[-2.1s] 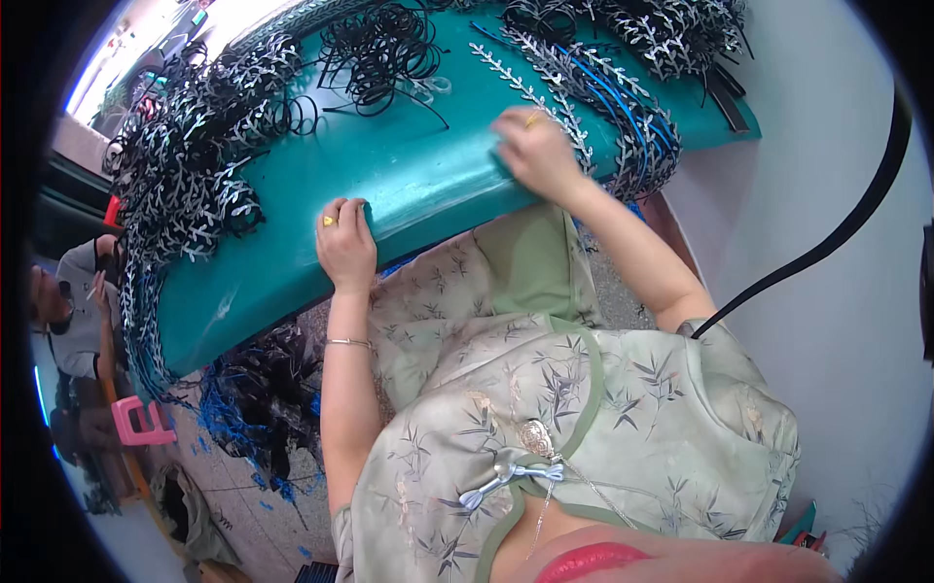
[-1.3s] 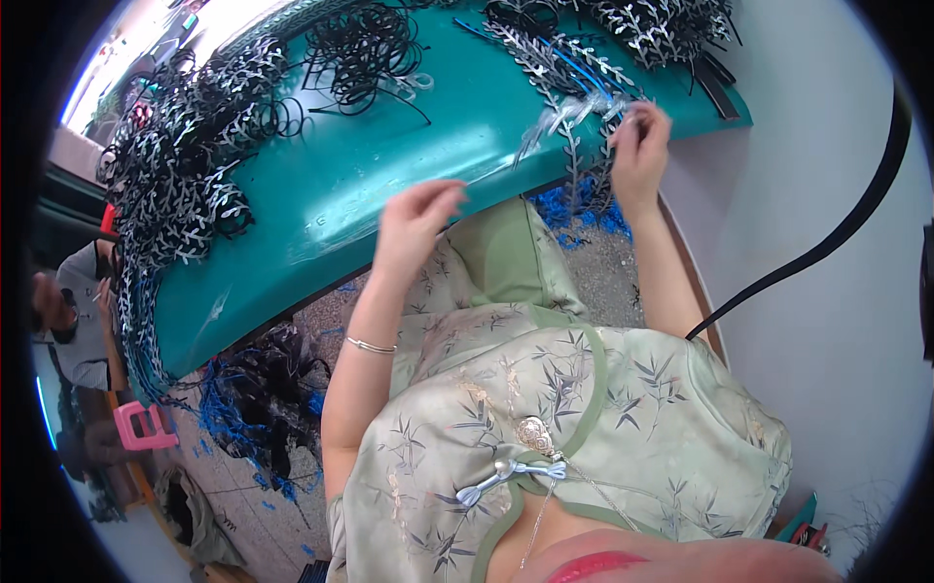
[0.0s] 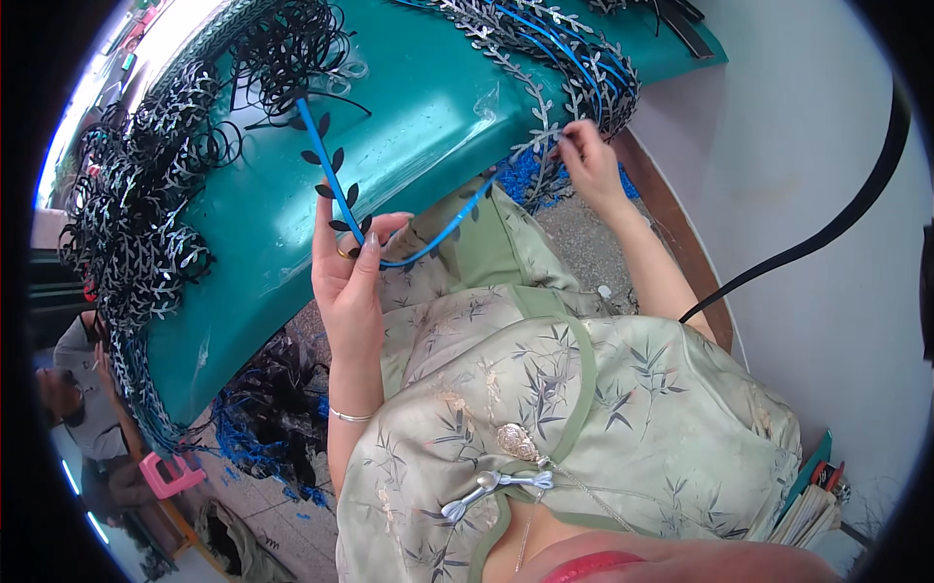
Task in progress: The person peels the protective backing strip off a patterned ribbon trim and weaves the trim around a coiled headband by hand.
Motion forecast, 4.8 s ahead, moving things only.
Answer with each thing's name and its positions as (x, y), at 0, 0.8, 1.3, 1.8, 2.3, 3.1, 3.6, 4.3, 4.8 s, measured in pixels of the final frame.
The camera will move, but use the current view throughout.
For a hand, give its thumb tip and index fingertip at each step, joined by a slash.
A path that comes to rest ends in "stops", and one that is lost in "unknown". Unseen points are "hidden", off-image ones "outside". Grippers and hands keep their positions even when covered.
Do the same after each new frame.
leaf-patterned ribbon trim: (435, 243) (438, 264) (415, 252) (368, 267) (354, 268) (358, 270) (359, 275) (356, 273) (404, 261)
blue backing strip: (435, 243) (442, 263) (369, 222) (358, 263) (362, 259) hidden hidden (377, 257) (488, 201)
left hand: (374, 235)/(333, 188) (379, 230)/(401, 209) (379, 260)/(373, 240) (317, 285)/(325, 279) (354, 275)/(359, 266) (365, 278)/(363, 271) (366, 280)/(364, 275) (343, 286)/(352, 280) (271, 319)/(278, 308)
right hand: (561, 143)/(567, 139) (591, 206)/(580, 176) (404, 237)/(406, 232) (408, 253)/(406, 239) (382, 263)/(378, 255) (378, 269)/(379, 265) (378, 270)/(382, 272) (394, 252)/(395, 258) (561, 113)/(558, 125)

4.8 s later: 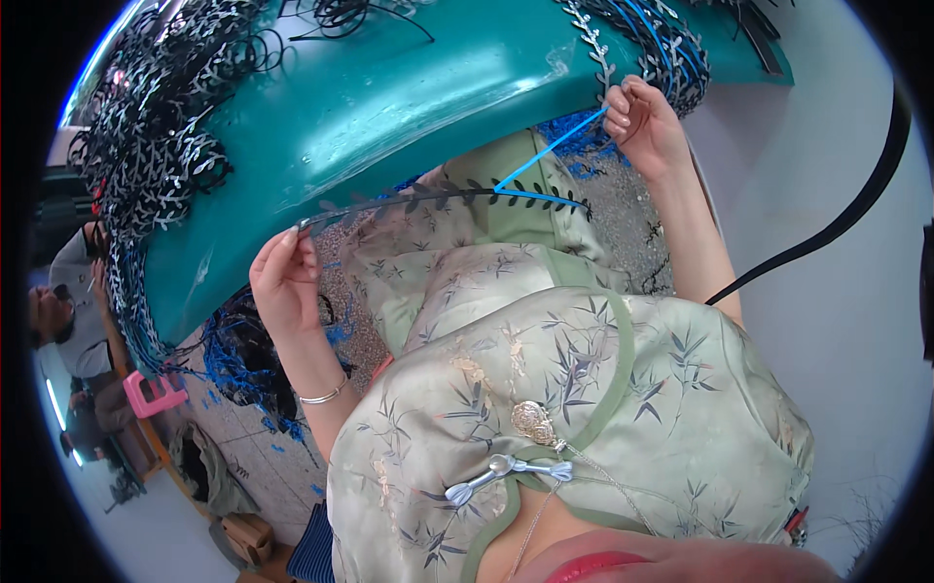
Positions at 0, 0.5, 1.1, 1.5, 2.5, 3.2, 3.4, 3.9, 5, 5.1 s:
leaf-patterned ribbon trim: (445, 195) (457, 210) (460, 174) (426, 220) (413, 240) (393, 222) (402, 218) (410, 225) stops
blue backing strip: (543, 153) (607, 192) (586, 178) (534, 188) (499, 190) (531, 126) (558, 123) (476, 150) (523, 182) (530, 181)
left hand: (285, 238)/(295, 227) (263, 244)/(275, 231) (227, 230)/(246, 210) (192, 352)/(203, 355) (194, 396)/(208, 396) (202, 363)/(214, 367) (206, 357)/(217, 362) (204, 325)/(215, 329) (184, 349)/(195, 352) (177, 353)/(189, 358)
right hand: (635, 83)/(631, 94) (695, 161)/(691, 161) (597, 187)/(602, 190) (540, 182)/(553, 189) (508, 170)/(520, 162) (617, 43)/(617, 27) (639, 101)/(635, 74) (478, 102)/(461, 115) (575, 186)/(573, 159) (553, 188)/(552, 168)

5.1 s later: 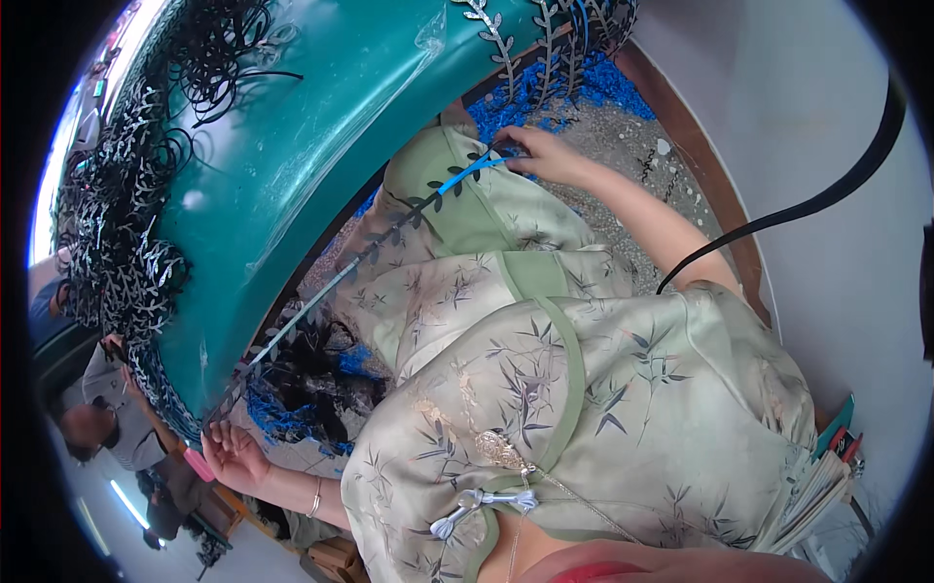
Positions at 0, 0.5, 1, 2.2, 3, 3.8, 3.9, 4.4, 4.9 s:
leaf-patterned ribbon trim: (372, 248) (378, 277) (392, 273) (405, 253) (403, 258) (404, 255) (404, 256) (403, 254) (365, 295)
blue backing strip: (479, 165) (487, 196) (521, 167) (578, 160) (562, 172) (561, 180) (560, 165) (598, 143) hidden
left hand: (202, 438)/(212, 438) (210, 452)/(219, 450) (213, 453)/(219, 441) (197, 452)/(208, 455) (198, 450)/(209, 453) (201, 452)/(208, 451) (200, 452)/(207, 452) (196, 450)/(204, 449) (218, 397)/(221, 383)
right hand: (505, 165)/(499, 143) (522, 184)/(539, 193) (579, 116)/(564, 116) (596, 160)/(573, 143) (576, 165)/(545, 149) (564, 173)/(557, 175) (564, 161)/(561, 163) (650, 146)/(654, 147) (627, 109)/(628, 115)

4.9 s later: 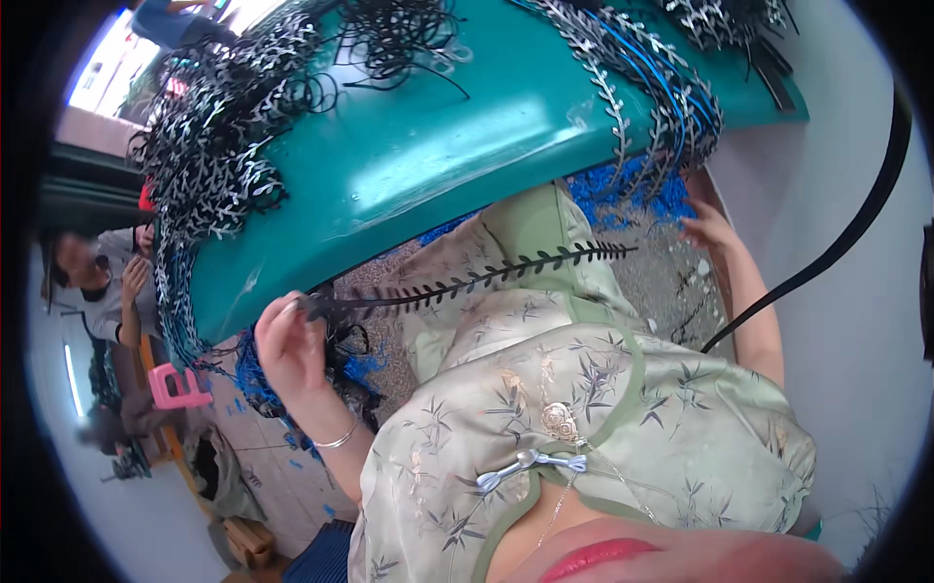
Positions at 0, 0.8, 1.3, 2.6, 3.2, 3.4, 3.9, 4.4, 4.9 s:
leaf-patterned ribbon trim: (467, 283) (465, 298) (461, 296) (457, 300) (432, 303) stops
black coiled headband: (318, 92) (318, 92) (337, 110) (379, 178) (378, 222) (379, 214) (396, 208) (385, 214) (386, 215)
left hand: (283, 309)/(294, 299) (374, 298)/(386, 295) (368, 296)/(377, 292) (372, 292)/(382, 288) (371, 279)/(381, 278) stops
right hand: (686, 217)/(685, 223) (359, 100)/(356, 86) (369, 63)/(368, 77) (367, 177)/(392, 153) (420, 262)/(425, 259) (425, 243)/(428, 235) (430, 261)/(444, 252) (420, 274)/(434, 259) (420, 278)/(429, 262)

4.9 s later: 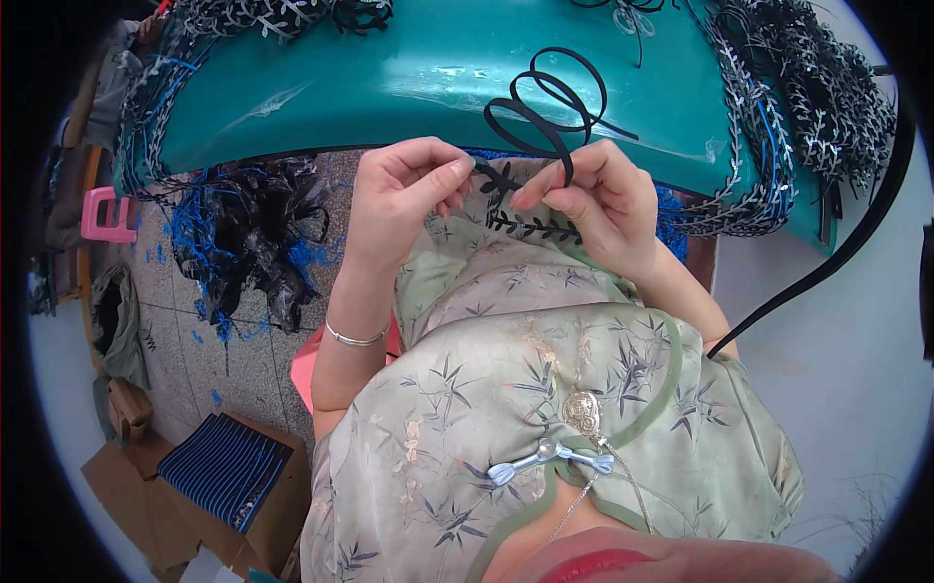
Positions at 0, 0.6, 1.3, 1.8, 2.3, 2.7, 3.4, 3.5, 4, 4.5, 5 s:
leaf-patterned ribbon trim: (511, 226) (506, 220) (504, 218) (505, 214) (502, 211) (501, 212) (498, 208) (499, 208) (502, 212) (503, 209) (493, 203)
black coiled headband: (552, 105) (544, 109) (541, 110) (542, 116) (540, 116) (537, 120) (538, 90) (537, 90) (545, 100) (539, 105) (533, 103)
left hand: (463, 163)/(471, 167) (461, 164)/(473, 164) (453, 160)/(472, 158) (449, 157)/(466, 155) (461, 164)/(460, 155) (461, 154)/(459, 142) (465, 139)/(471, 124) (474, 152)/(478, 131) (490, 166)/(496, 141) (484, 156)/(489, 133) (466, 132)/(466, 111)
right hand: (540, 192)/(558, 181) (530, 194)/(550, 181) (522, 200)/(539, 185) (514, 211)/(531, 194) (516, 205)/(529, 192) (508, 219)/(517, 195) (543, 147)/(536, 140) (543, 146)/(535, 140) (539, 153)/(532, 143) (524, 170)/(525, 160) (536, 176)/(532, 152)

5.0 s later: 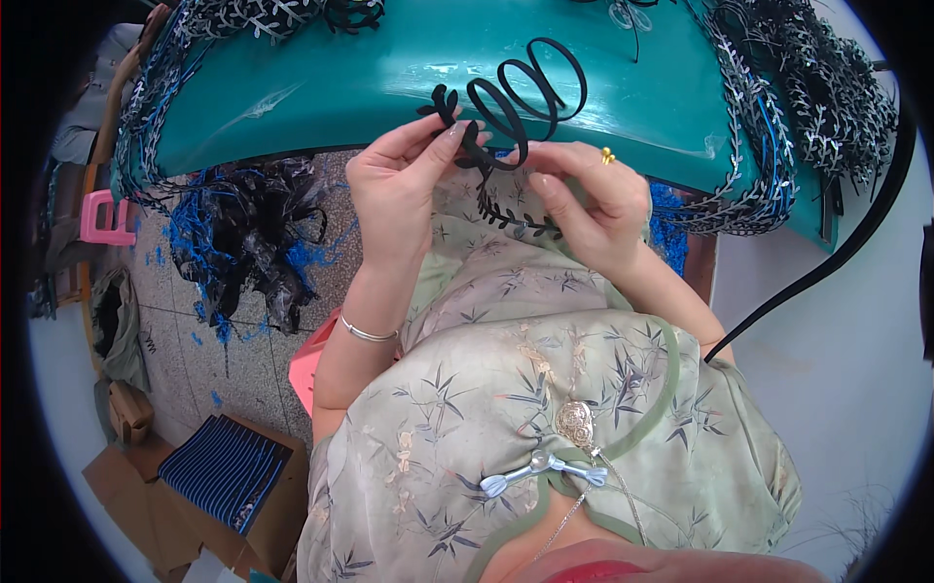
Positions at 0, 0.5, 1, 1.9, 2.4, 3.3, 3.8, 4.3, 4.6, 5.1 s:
leaf-patterned ribbon trim: (486, 204) (489, 199) (489, 198) (492, 198) (494, 194) (505, 191) (474, 165) (460, 145) (445, 116) (439, 121)
black coiled headband: (525, 99) (537, 96) (542, 96) (541, 105) (546, 103) (549, 104) (468, 106) (486, 106) (528, 120) (520, 113)
left hand: (456, 131)/(456, 109) (458, 123)/(460, 103) (462, 143)/(453, 100) (469, 147)/(455, 104) (478, 156)/(476, 120) (476, 145)/(482, 121) (430, 129)/(427, 107) (433, 126)/(422, 97) (443, 124)/(438, 93) (450, 131)/(454, 112)
right hand: (530, 175)/(525, 150) (523, 161)/(520, 152) (519, 164)/(529, 164) (507, 182)/(525, 180) (510, 179)/(528, 178) (510, 186)/(527, 177) (507, 207)/(504, 182) (480, 213)/(490, 169) (485, 207)/(500, 185) (492, 195)/(504, 179)

